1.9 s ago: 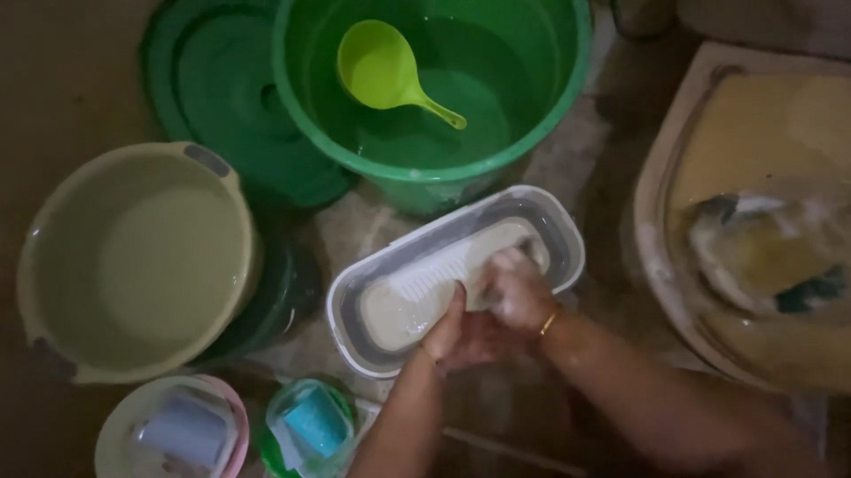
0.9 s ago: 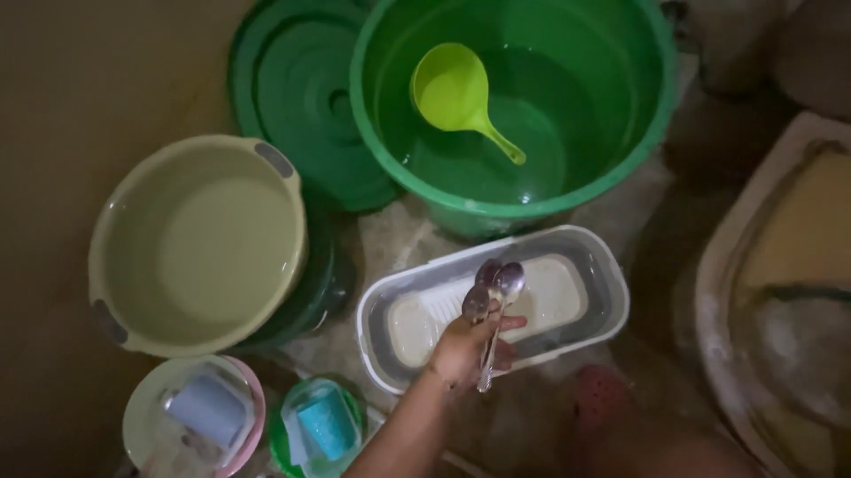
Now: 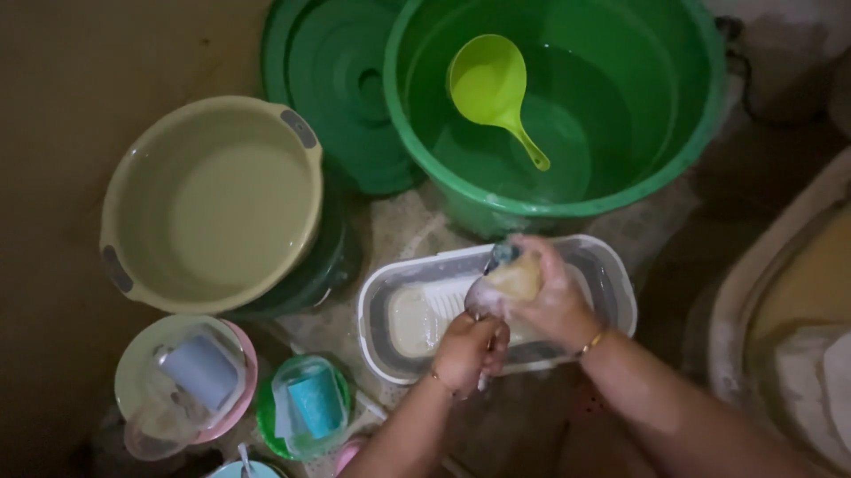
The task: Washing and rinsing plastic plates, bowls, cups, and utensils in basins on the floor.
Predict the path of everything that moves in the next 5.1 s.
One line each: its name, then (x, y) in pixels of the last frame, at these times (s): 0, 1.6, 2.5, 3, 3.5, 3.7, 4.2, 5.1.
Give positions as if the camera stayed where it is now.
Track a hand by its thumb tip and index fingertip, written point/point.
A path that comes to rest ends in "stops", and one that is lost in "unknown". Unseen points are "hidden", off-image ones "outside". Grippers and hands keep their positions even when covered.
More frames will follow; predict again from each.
bunch of metal spoons: (483, 313) (474, 316) (413, 298) (431, 292) (430, 307) (419, 310) (415, 290) (415, 278)
soapy yellow and green sponge: (512, 272) (541, 267) (470, 352) hidden hidden hidden hidden hidden
lime green water dipper: (489, 85) (489, 85) (489, 85) (489, 85) (489, 85) (489, 85) (489, 85) (465, 62)
left hand: (498, 317)/(496, 329) (497, 334)/(488, 343) (488, 305)/(493, 288) (441, 283)/(456, 305) (439, 320)/(442, 329) (432, 322)/(425, 328) (414, 312)/(416, 314) (412, 296)/(419, 298)
right hand: (500, 296)/(523, 241) (542, 241)/(528, 228) (447, 365)/(467, 302) (653, 337)/(656, 314) (697, 350)/(691, 317) (608, 276)/(608, 257) (505, 127)/(521, 134) (493, 97)/(501, 94)

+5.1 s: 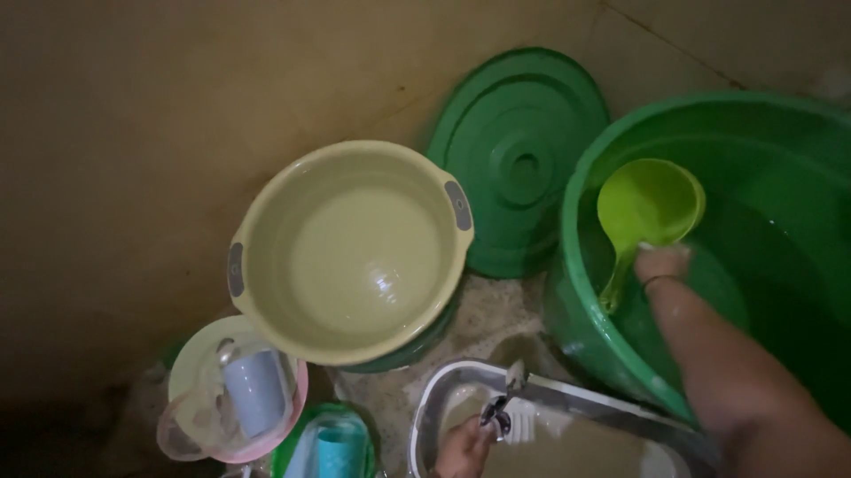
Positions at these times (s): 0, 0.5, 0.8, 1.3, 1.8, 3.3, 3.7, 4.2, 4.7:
white and gray rectangular tub: (565, 436) (565, 436) (565, 436) (565, 436) (565, 436) (565, 436) (565, 436) (565, 436) outside
bunch of metal spoons: (501, 406) (511, 393) (539, 402) (542, 423) (508, 437) (570, 468) (554, 473) (466, 411) (385, 447)
lime green water dipper: (649, 210) (703, 282) (685, 300) (628, 288) (605, 373) (821, 352) (699, 374) (712, 363) (722, 384)
left hand: (492, 427)/(497, 432) (509, 425)/(513, 431) (528, 430)/(533, 436) (551, 442)/(552, 434) (541, 444)/(526, 410) (589, 446)/(589, 441) (579, 447)/(579, 449) (483, 436)/(472, 418) (406, 471)/(380, 455)
right hand: (640, 239)/(648, 238) (688, 284)/(690, 278) (714, 335)/(722, 341) (594, 310)/(614, 293) (580, 377)/(594, 349) (675, 336)/(678, 340) (635, 402)/(633, 402) (670, 413)/(695, 396) (767, 401)/(774, 391)

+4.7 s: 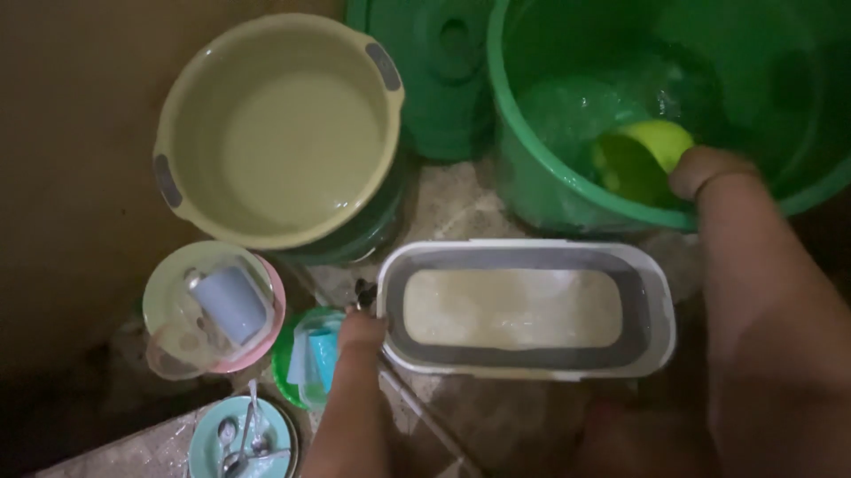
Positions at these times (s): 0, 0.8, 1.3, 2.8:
white and gray rectangular tub: (525, 309) (608, 357) hidden (365, 391)
bunch of metal spoons: (363, 297) (403, 236) (398, 193) (493, 172)
lime green water dipper: (644, 162) (633, 24) (626, 37) outside
left hand: (384, 311)/(360, 305) (434, 267)/(427, 256) (425, 226)/(402, 213) (513, 201)/(481, 189)
right hand: (693, 176)/(702, 167) (613, 116)/(606, 107) (674, 133)/(699, 114) (590, 135)/(574, 119)

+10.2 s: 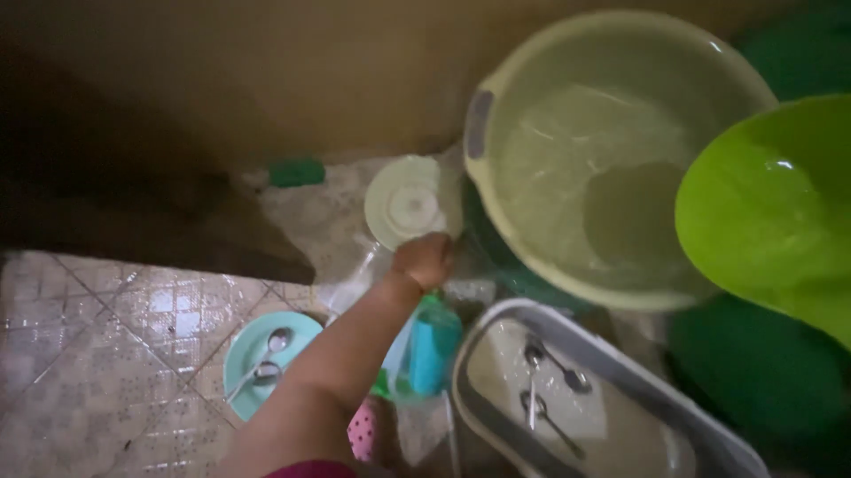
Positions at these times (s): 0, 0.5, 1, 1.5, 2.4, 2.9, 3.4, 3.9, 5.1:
lime green water dipper: hidden hidden (726, 195) (569, 145) (673, 169) (546, 156) (587, 108) (653, 102) (667, 154)
pale blue plastic cup: hidden hidden (418, 132) (398, 184) (436, 177) (466, 171) (460, 243) (468, 242) (562, 374)
clear plastic container: hidden hidden (421, 177) (404, 214) (447, 189) (420, 191) stops
left hand: (455, 262)/(454, 254) (478, 142)/(478, 113) (426, 206)/(423, 200) (413, 246)/(413, 233) (442, 174)/(438, 146) (453, 234)/(459, 231) (448, 252)/(442, 244) (448, 229)/(451, 229) (515, 363)/(526, 351)

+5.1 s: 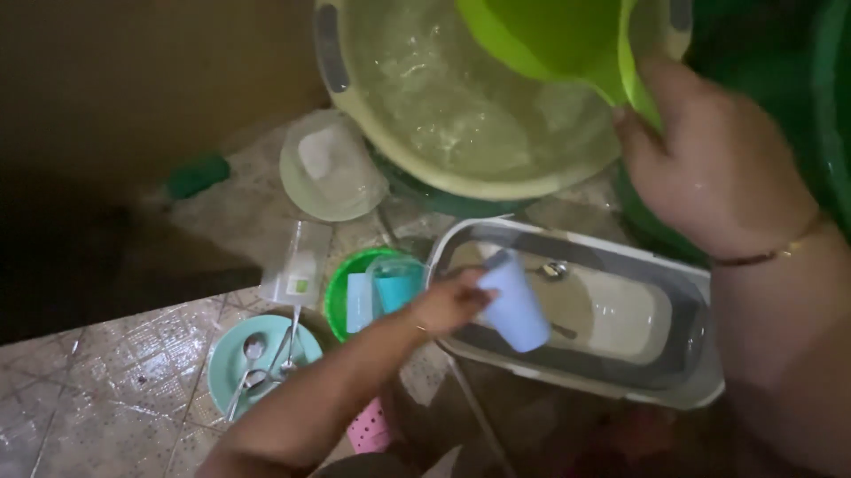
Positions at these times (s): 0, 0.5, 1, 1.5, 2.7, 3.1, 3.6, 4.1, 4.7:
lime green water dipper: (565, 33) (528, 58) (427, 95) (409, 92) (387, 101) (434, 82) (477, 87) (583, 67) (413, 90)
pale blue plastic cup: (513, 301) (550, 313) stops
turquoise plastic cup: (398, 289) (409, 301) (365, 255) (326, 217) (342, 212) (370, 241) (430, 262) (455, 317) (455, 317)
clear plastic container: (396, 285) (396, 285) (396, 285) (396, 285) (396, 285) (396, 285) (396, 285) (396, 285) (334, 273)
left hand: (482, 298)/(491, 282) (417, 295)/(404, 263) (388, 293)/(386, 268) (356, 255)/(362, 240) (312, 194)/(340, 183) (328, 206)/(360, 203) (414, 251)/(410, 236) (405, 248)/(405, 229) (322, 245)/(311, 226)
right hand: (613, 129)/(633, 76) (602, 151)/(598, 123) (550, 223)/(523, 184) (525, 231)/(507, 180) (519, 244)/(496, 181) (559, 227)/(548, 172) (599, 198)/(576, 158) (624, 142)/(612, 119) (535, 210)/(522, 165)

